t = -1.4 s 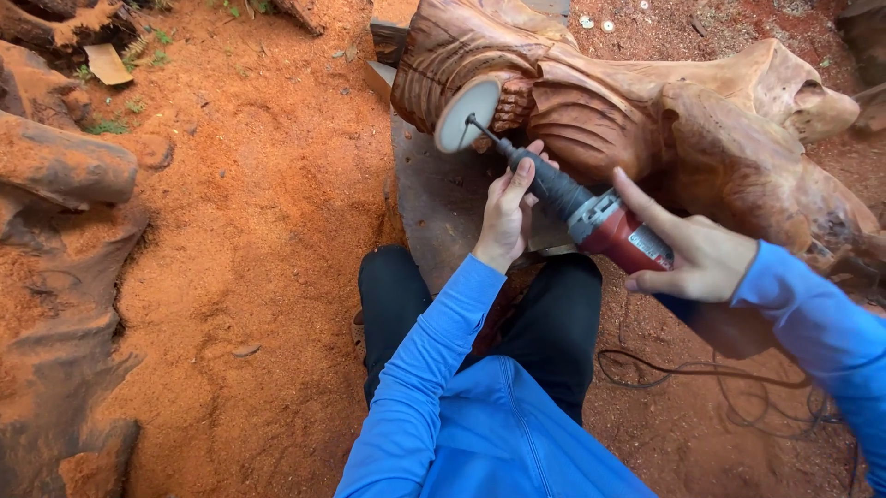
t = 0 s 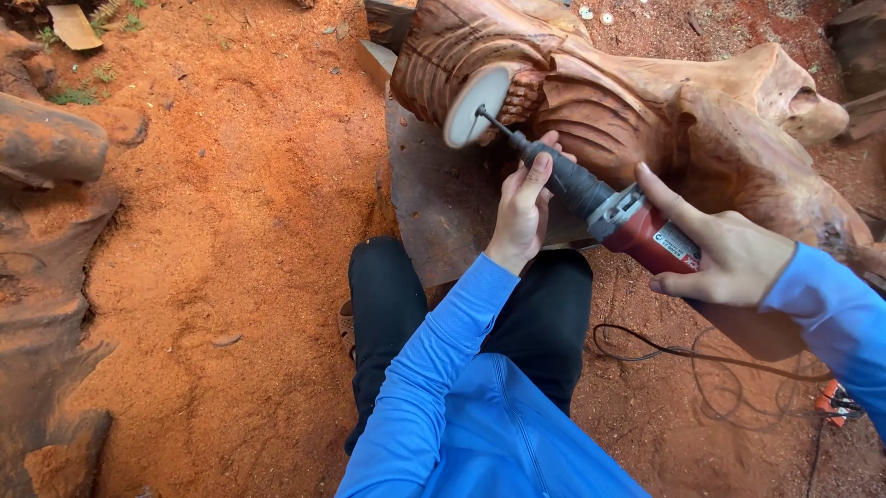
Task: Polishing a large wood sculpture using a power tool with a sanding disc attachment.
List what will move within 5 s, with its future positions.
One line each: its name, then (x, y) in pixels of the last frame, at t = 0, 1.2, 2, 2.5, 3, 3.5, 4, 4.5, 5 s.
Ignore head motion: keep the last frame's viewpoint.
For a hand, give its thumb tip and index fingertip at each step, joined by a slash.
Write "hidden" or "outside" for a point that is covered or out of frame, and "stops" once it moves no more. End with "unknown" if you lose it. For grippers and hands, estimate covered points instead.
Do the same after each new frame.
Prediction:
red and black grinder with sanding disc: (619, 219) (565, 244) (510, 272) (546, 203) (554, 209) (523, 218) (513, 222) (510, 222) (487, 238)
left hand: (543, 157)/(556, 137) (499, 194)/(510, 175) (451, 223)/(472, 216) (480, 132)/(490, 117) (484, 138)/(498, 116) (476, 147)/(499, 147) (475, 144)/(494, 154) (480, 140)/(481, 120) (479, 135)/(492, 131)
right hand: (657, 284)/(642, 167) (623, 348)/(611, 262) (562, 365)/(554, 287) (587, 323)/(587, 237) (609, 334)/(602, 242) (559, 330)/(566, 254) (535, 332)/(551, 261) (525, 335)/(544, 263) (489, 352)/(518, 275)

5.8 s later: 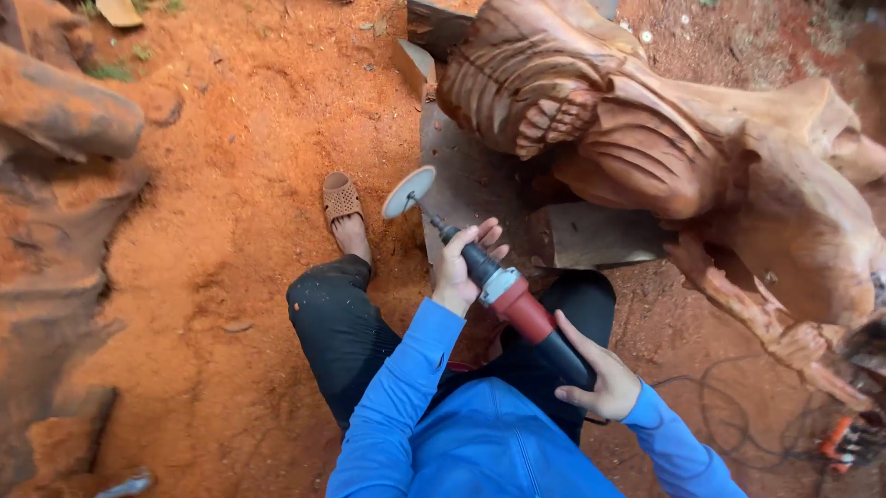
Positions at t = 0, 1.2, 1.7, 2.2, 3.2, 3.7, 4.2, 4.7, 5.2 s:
red and black grinder with sanding disc: (504, 290) (553, 244) (559, 248) (567, 252) (546, 241) (552, 245) (538, 235) stops
left hand: (477, 228)/(487, 223) (514, 188)/(521, 203) (528, 194)/(535, 211) (533, 196)/(541, 210) (509, 186)/(521, 200) (515, 190)/(527, 205) (503, 175)/(510, 186) (505, 182)/(517, 192) (504, 184)/(518, 193)
right hand: (559, 392)/(561, 315) (638, 358)/(601, 286) (640, 368)/(605, 289) (645, 364)/(609, 289) (624, 355)/(594, 284) (630, 361)/(598, 285) (607, 346)/(585, 281) (604, 342)/(586, 283) (602, 336)/(587, 281)

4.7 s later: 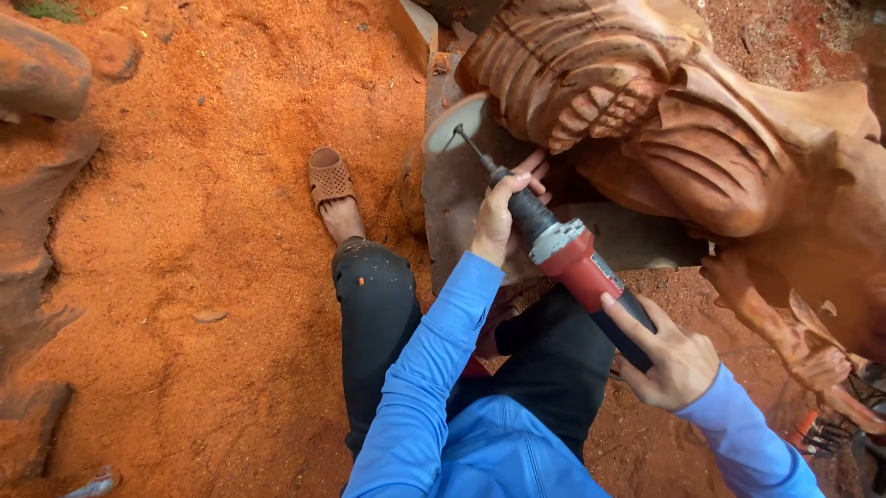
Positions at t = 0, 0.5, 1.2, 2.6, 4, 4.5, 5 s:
red and black grinder with sanding disc: (561, 246) (560, 247) (558, 244) (541, 239) (532, 223) (525, 220) (530, 217)
left hand: (527, 180)/(539, 192) (524, 181)/(538, 192) (526, 180)/(535, 196) (510, 170)/(515, 181) (520, 128)/(522, 127) stops
right hand: (622, 361)/(609, 298) (618, 353)/(608, 294) (617, 345)/(604, 287) (591, 344)/(584, 286) (557, 344)/(572, 283) (550, 341)/(566, 278) (551, 340)/(566, 275)

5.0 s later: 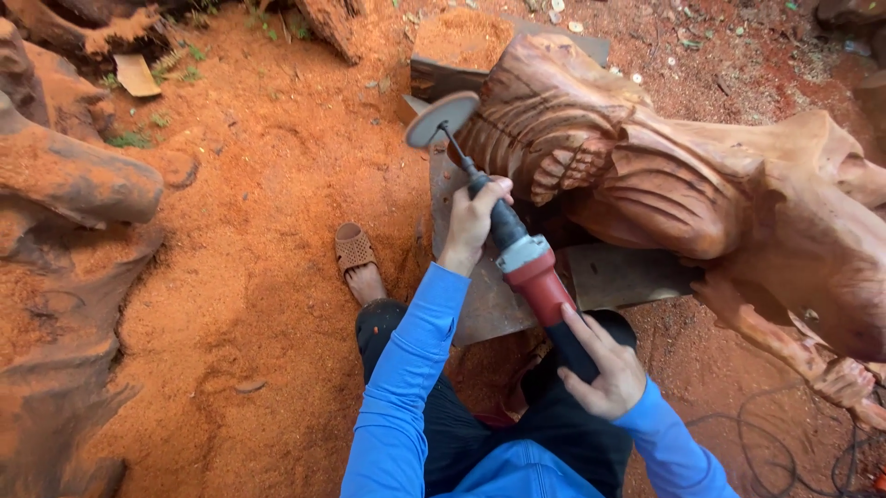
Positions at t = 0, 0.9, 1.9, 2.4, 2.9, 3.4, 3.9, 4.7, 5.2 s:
red and black grinder with sanding disc: (526, 260) (457, 283) (633, 357) (717, 306) (713, 316) (709, 314) (704, 317) (675, 310) (639, 330)
left hand: (506, 182)/(507, 188) (422, 209)/(424, 205) (601, 287)/(597, 278) (680, 235)/(689, 248) (663, 251)/(674, 263) (665, 250)/(681, 268) (660, 252)/(675, 268) (632, 242)/(643, 260) (612, 262)/(620, 274)
right hand: (564, 373)/(567, 309) (527, 372)/(511, 311) (684, 480)/(690, 390) (814, 437)/(785, 345) (827, 447)/(781, 350) (823, 441)/(783, 351) (808, 437)/(774, 355) (758, 433)/(739, 359) (695, 437)/(692, 378)

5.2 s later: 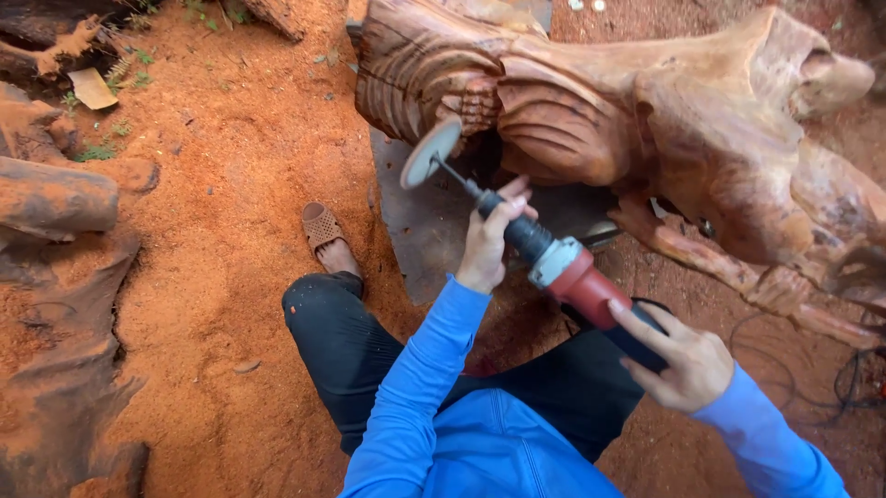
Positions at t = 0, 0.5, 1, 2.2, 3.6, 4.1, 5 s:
red and black grinder with sanding disc: (559, 266) (566, 261) (553, 303) (558, 317) (564, 343) (524, 306) (553, 284)
left hand: (520, 201)/(533, 213) (518, 201)/(539, 214) (501, 245)/(526, 232) (555, 243)/(562, 230) (584, 256)/(584, 222) (576, 228)/(562, 190) (550, 200)/(533, 172)
right hand: (626, 363)/(617, 307) (651, 371)/(627, 301) (640, 402)/(614, 329) (569, 422)/(591, 375) (556, 435)/(587, 389) (490, 396)/(537, 352) (568, 384)/(590, 323)

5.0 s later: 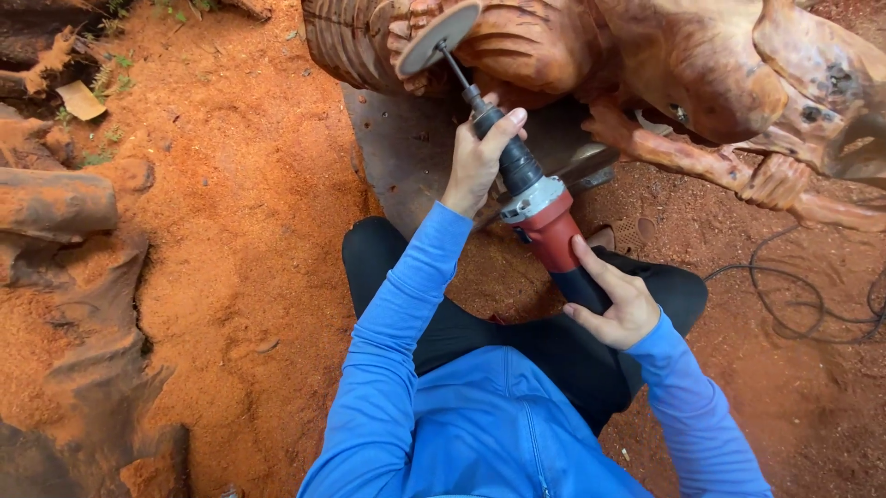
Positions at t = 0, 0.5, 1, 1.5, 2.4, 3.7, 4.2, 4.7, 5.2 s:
red and black grinder with sanding disc: (537, 206) (554, 197) (559, 198) (505, 246) (522, 240) (540, 222) (516, 233) (502, 214) (499, 209)
left hand: (519, 113)/(504, 93) (512, 118)/(522, 141) (514, 118)/(528, 141) (544, 164)/(533, 108) (531, 155)/(519, 109) (522, 137)/(522, 114) (566, 153)/(568, 135) (526, 119)/(530, 102) (512, 111)/(497, 92)
right hand: (566, 307)/(580, 241) (615, 293)/(603, 222) (623, 299)/(612, 230) (481, 340)/(530, 291) (527, 333)/(550, 279) (575, 320)/(574, 260) (485, 328)/(544, 267) (497, 316)/(535, 244) (504, 312)/(532, 238)

